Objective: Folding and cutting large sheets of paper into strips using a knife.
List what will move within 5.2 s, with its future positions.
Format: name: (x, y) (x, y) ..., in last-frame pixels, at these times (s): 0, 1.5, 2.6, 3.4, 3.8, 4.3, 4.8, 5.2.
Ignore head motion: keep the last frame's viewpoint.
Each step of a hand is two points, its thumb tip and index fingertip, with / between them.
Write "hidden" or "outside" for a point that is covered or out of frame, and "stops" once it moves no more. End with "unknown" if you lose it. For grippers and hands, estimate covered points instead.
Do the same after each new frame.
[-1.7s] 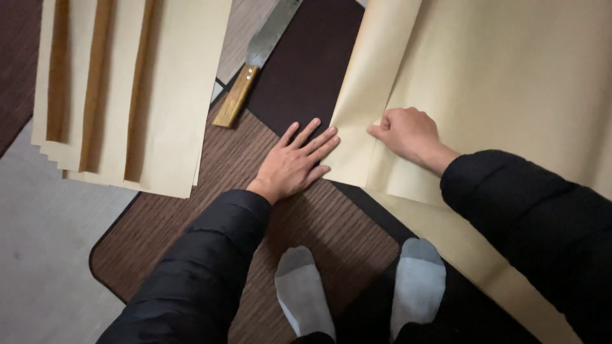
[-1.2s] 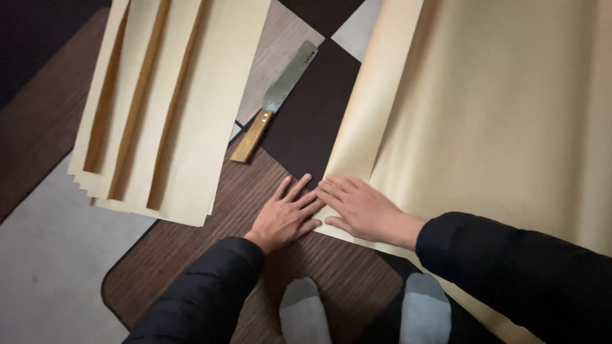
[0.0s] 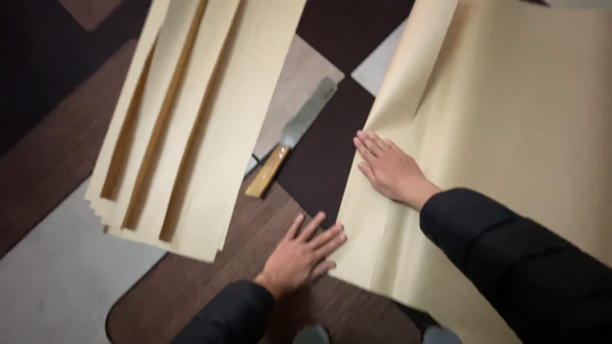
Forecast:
large sheet of tan paper: (488, 162) (479, 136) (464, 115) (478, 137) (495, 163) (475, 173) stops
left hand: (335, 267)/(344, 233) (354, 169)/(360, 144) (353, 176)/(360, 152) (345, 176)/(353, 148) (344, 185)/(346, 164) (323, 275)/(323, 249) (308, 269)/(308, 241) (304, 262)/(305, 238)
right hand: (362, 165)/(359, 138) (375, 90)/(379, 69) (395, 11)/outside (368, 143)/(373, 117) (369, 216)/(366, 187) (376, 223)/(374, 192) (378, 205)/(376, 179) (364, 198)/(378, 177)

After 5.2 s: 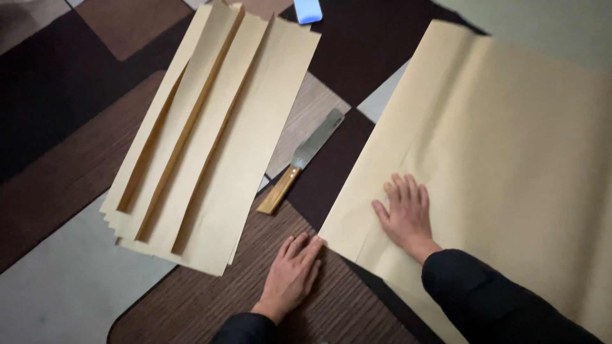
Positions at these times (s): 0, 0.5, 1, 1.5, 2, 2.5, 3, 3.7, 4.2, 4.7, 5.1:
knife with wooden handle: (301, 161) (304, 162) (305, 269) (317, 303) (321, 274) (317, 264) (317, 262) (300, 277) (299, 274) (302, 268) (308, 244)
left hand: (318, 262)/(320, 238) (304, 181)/(288, 167) (292, 298)/(281, 282) (304, 331)/(294, 307) (315, 296)/(304, 277) (314, 283)/(302, 267) (313, 282)/(301, 265) (293, 301)/(281, 283) (290, 299)/(280, 280) (295, 292)/(285, 274) (301, 266)/(292, 248)
right hand: (376, 204)/(390, 184) (375, 198)/(382, 176) (370, 189)/(381, 185) (370, 191)/(384, 163) (363, 195)/(381, 166) (359, 199)/(381, 166) (359, 200)/(382, 167) stops

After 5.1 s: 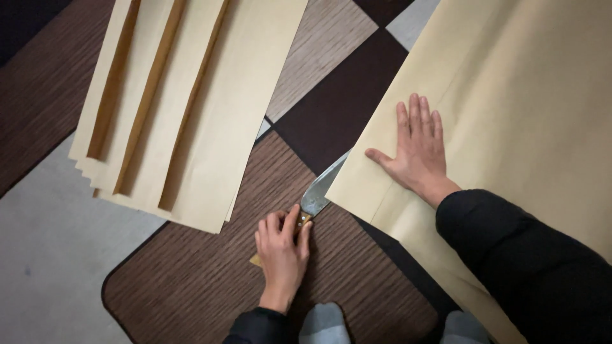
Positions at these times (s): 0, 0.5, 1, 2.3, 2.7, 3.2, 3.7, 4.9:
knife with wooden handle: (314, 201) (327, 166) (344, 127) (341, 106) (342, 108) (344, 115) (366, 67) outside
left hand: (308, 225)/(296, 206) (321, 190)/(310, 174) (336, 152)/(326, 135) (363, 161)/(366, 135) (333, 133)/(319, 110) (334, 139)/(324, 118) (355, 89)/(347, 66) outside
right hand: (369, 151)/(404, 104) (363, 152)/(402, 106) (361, 154)/(401, 105) (422, 20)/outside (424, 27)/outside (427, 25)/outside (423, 25)/outside (415, 20)/outside

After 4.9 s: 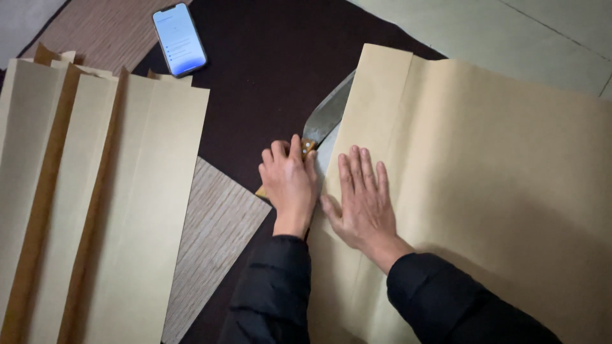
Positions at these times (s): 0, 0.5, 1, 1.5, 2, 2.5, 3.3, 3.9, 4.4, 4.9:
knife with wooden handle: (318, 129) (324, 95) (255, 231) (253, 251) stops
large sheet of tan paper: (469, 205) (469, 205) (469, 205) (469, 205) (469, 205) (469, 205) (469, 205) (469, 205) (469, 205) (496, 331)
narrow strip of tan paper: (352, 191) (352, 191) (352, 191) (352, 191) (325, 192) (197, 266) (155, 313) outside outside outside
left hand: (315, 155)/(297, 139) (324, 121)/(305, 106) (249, 265)/(233, 244) outside outside outside outside outside outside outside
right hand: (323, 199)/(343, 156) (322, 198)/(342, 154) (337, 197)/(344, 198) (344, 290)/(346, 252) outside/(344, 335) outside/(326, 333) outside/(336, 328) outside/(344, 332) outside outside

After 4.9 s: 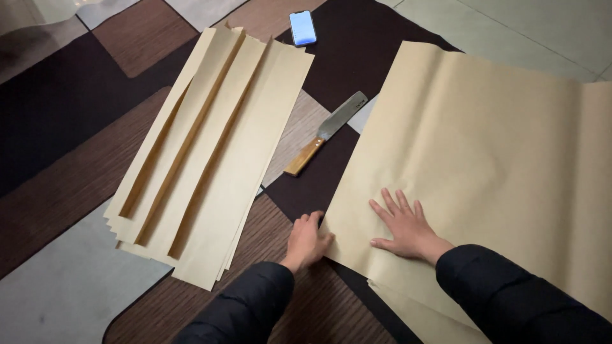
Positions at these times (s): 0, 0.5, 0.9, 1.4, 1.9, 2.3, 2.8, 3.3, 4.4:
large sheet of tan paper: (478, 177) (491, 180) (491, 181) (489, 190) (491, 204) (486, 211) (487, 213) (487, 213) (484, 193)
left hand: (330, 238)/(319, 216) (348, 249)/(352, 227) (363, 250)/(364, 225) (350, 237)/(361, 209) (354, 239)/(363, 211) (350, 248)/(363, 219) (351, 249)/(363, 221) (351, 250)/(364, 222) (348, 255)/(358, 229)
right hand: (371, 242)/(372, 201) (367, 238)/(367, 203) (375, 195)/(382, 200) (388, 203)/(395, 213) (388, 220)/(397, 228) (390, 221)/(401, 229) (390, 220)/(402, 230) (389, 221)/(403, 232) (386, 226)/(392, 217)

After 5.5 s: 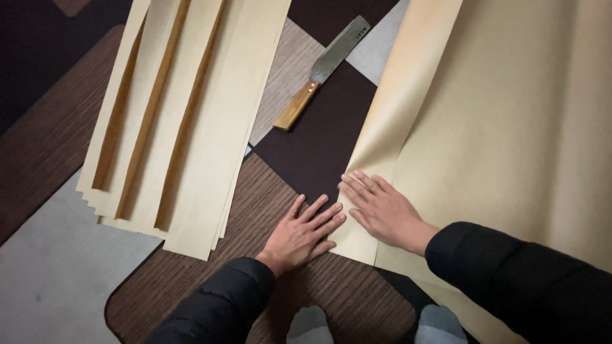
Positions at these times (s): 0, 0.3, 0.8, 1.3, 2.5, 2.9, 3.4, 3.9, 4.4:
large sheet of tan paper: (488, 143) (490, 138) (474, 137) (474, 128) (462, 91) (454, 80) (457, 62) stops
left hand: (335, 245)/(345, 216) (333, 244)/(344, 216) (330, 240)/(338, 209) (329, 231)/(335, 208) (349, 137)/(356, 114) (345, 156)/(358, 134) outside outside (362, 129)/(363, 105)
right hand: (350, 213)/(341, 185) (349, 205)/(340, 180) (357, 132)/(357, 108) (356, 110)/(358, 85) (375, 20)/(381, 1) outside outside outside outside

